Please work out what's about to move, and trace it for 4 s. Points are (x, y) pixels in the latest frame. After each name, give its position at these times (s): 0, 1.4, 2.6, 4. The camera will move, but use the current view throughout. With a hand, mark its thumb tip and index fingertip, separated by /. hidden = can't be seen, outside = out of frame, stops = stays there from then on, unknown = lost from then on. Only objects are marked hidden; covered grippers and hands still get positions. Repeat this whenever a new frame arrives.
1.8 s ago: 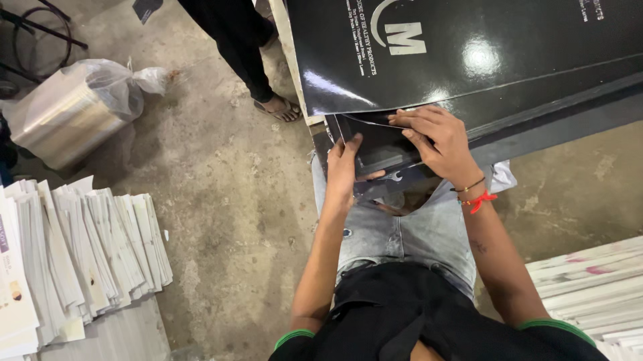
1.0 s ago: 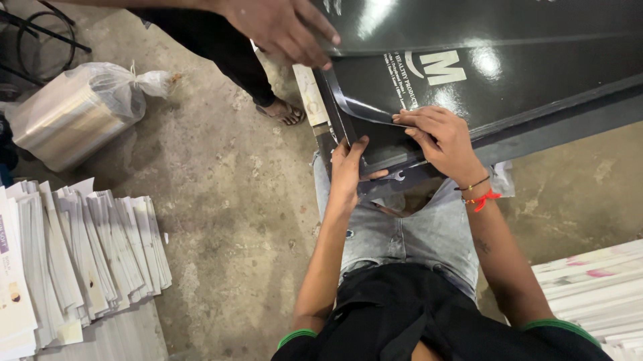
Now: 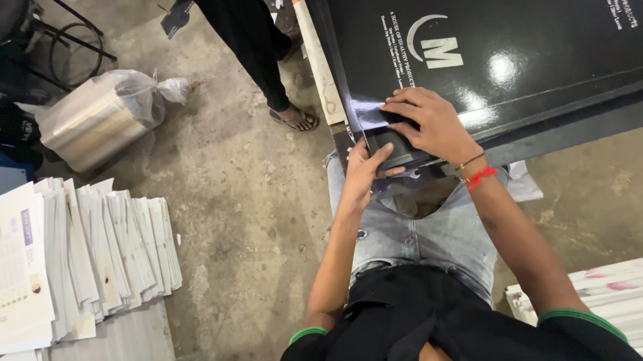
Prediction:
glossy black printed sheet: (387, 138) (518, 102) (503, 24) (519, 27)
right hand: (395, 125)/(386, 107) (412, 152)/(425, 129) (433, 124)/(442, 130) (431, 122)/(436, 122)

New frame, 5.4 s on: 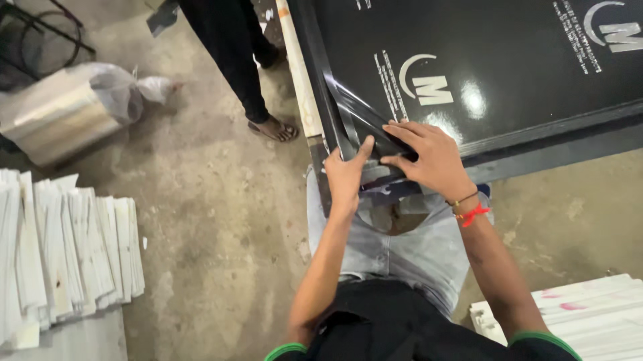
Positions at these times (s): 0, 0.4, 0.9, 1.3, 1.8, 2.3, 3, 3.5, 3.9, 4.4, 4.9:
glossy black printed sheet: (482, 65) (510, 49) (493, 47) (493, 47) hidden hidden hidden hidden hidden hidden hidden
glossy black printed sheet: hidden (393, 128) (383, 151) (506, 121) (541, 53) (496, 18) (496, 18) (496, 18) (496, 18) hidden hidden
glossy black printed sheet: hidden hidden hidden hidden (377, 131) (462, 135) (469, 136) (495, 121) (491, 93) (496, 43) (496, 43)
glossy black printed sheet: hidden hidden hidden hidden hidden hidden hidden hidden (382, 154) (489, 137) (490, 137)
left hand: (369, 141)/(363, 142) (358, 156)/(363, 151) (368, 155)/(363, 153) (352, 146)/(359, 156) (358, 160)/(361, 155) (362, 154)/(359, 153) (341, 154)/(352, 155) (360, 155)/(365, 153) (361, 162)/(365, 155) (366, 165)/(370, 154) (372, 158)/(371, 155)
right hand: (386, 162)/(390, 130) (429, 106)/(426, 92) (386, 165)/(383, 145) (412, 152)/(406, 139) (447, 115)/(445, 108) (382, 138)/(379, 120) (403, 153)/(398, 141) (409, 150)/(404, 140) (415, 129)/(416, 129) (379, 148)/(373, 133) (397, 172)/(397, 148)

